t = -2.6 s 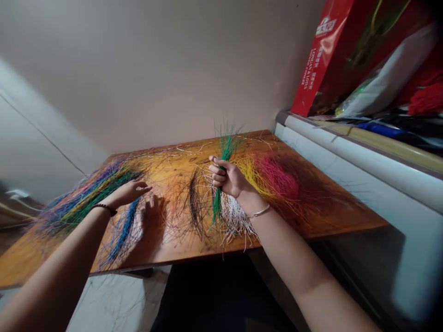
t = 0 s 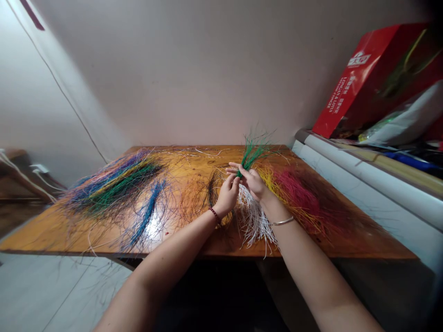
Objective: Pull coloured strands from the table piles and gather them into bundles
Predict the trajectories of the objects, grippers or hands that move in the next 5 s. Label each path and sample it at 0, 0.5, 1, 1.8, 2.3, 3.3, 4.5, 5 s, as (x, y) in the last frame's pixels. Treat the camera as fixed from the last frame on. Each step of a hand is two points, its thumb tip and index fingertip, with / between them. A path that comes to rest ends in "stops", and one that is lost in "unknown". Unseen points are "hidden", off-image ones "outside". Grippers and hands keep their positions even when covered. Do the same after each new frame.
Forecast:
right hand: (239, 164)/(230, 167) (245, 165)/(249, 160) (251, 163)/(254, 155) (251, 161)/(251, 159) (246, 164)/(246, 164) (270, 156)/(267, 157) (244, 165)/(243, 167) (275, 155)/(273, 157)

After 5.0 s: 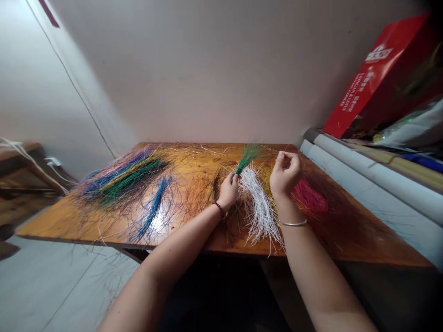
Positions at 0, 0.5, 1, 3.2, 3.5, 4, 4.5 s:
bundle of green strands: (239, 171) (232, 168) (209, 153) (99, 106) (152, 94) (236, 139) (235, 135)
left hand: (237, 175)/(241, 179) (232, 168)/(236, 173) (210, 151)/(215, 154) (97, 109)/(112, 99) (157, 97)/(166, 105) (229, 142)/(231, 150) (219, 149)/(217, 150)
right hand: (284, 153)/(281, 156) (314, 155)/(306, 156) (258, 160)/(255, 163) (223, 141)/(222, 144) (232, 139)/(228, 135) (242, 132)/(239, 124) (239, 126)/(236, 130)

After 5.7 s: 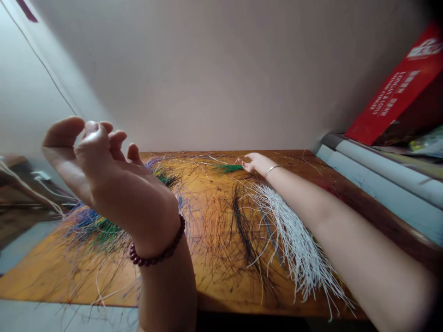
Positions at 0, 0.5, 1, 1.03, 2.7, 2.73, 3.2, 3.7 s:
bundle of green strands: (235, 168) (246, 169) stops
right hand: (245, 149)/(242, 149) (347, 282)/(346, 286) outside outside (254, 325)/(253, 320) (254, 325)/(252, 319) (252, 322)/(252, 319) (249, 320)/(254, 321)

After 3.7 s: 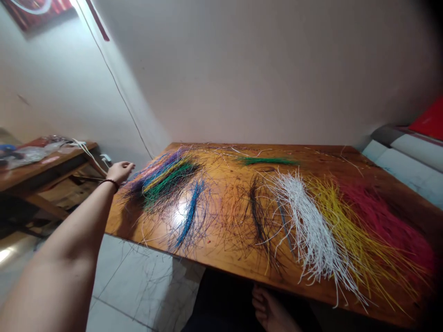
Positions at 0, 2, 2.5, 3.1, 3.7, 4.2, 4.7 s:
bundle of mixed blue and orange strands: (137, 179) (152, 161) (152, 160) (143, 148) (93, 83) hidden (285, 290)
left hand: (135, 168)/(133, 169) (156, 165)/(152, 166) (155, 164)/(153, 164) (144, 155)/(146, 155) (107, 95)/(109, 102) (149, 138)/(146, 146) (285, 271)/(281, 267)
right hand: (254, 288)/(259, 292) (256, 284)/(256, 286) (258, 281)/(257, 287) (253, 281)/(256, 286) (254, 286)/(255, 283) (258, 314)/(258, 311) (270, 292)/(267, 247)

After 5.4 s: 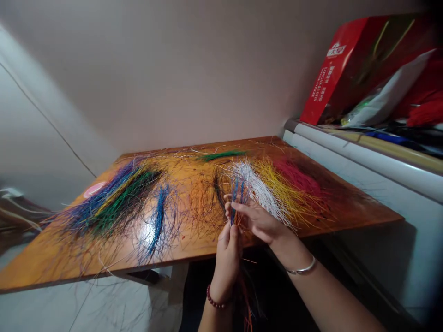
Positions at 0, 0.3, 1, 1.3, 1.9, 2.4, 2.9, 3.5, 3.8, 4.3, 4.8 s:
bundle of mixed blue and orange strands: (233, 226) (229, 227) (233, 233) (202, 235) (142, 263) (157, 253) (168, 254) (186, 252) (157, 263) (124, 286) (126, 284)
left hand: (235, 225)/(241, 230) (229, 222)/(234, 229) (234, 225)/(239, 236) (201, 227)/(209, 235) (140, 256)/(153, 262) (154, 243)/(165, 249) (172, 233)/(177, 239) (201, 232)/(200, 237) (172, 245)/(171, 257) (124, 270)/(128, 278) (124, 270)/(132, 284)
right hand: (234, 203)/(230, 201) (239, 224)/(236, 205) (260, 205)/(258, 206) (296, 175)/(290, 179) (196, 191)/(198, 197) (195, 197)/(199, 202) (187, 206)/(192, 212) (194, 203)/(198, 210) (208, 168)/(209, 173) (193, 190)/(196, 194) (192, 221)/(200, 222)

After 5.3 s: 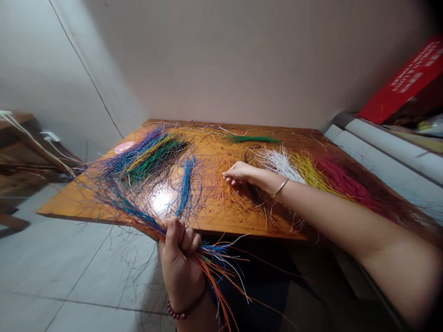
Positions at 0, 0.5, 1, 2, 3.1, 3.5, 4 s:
bundle of mixed blue and orange strands: (170, 235) (195, 227) (206, 224) (214, 212) (179, 225) (171, 228) (188, 221)
left hand: (176, 218)/(176, 234) (209, 206)/(205, 213) (220, 206)/(217, 215) (228, 197)/(222, 208) (181, 213)/(188, 224) (174, 214)/(181, 227) (193, 207)/(200, 206)
right hand: (223, 176)/(227, 181) (216, 209)/(208, 205) (223, 199)/(223, 202) (408, 204)/(403, 203) (237, 183)/(235, 184) (219, 178)/(218, 180) (222, 196)/(215, 193)

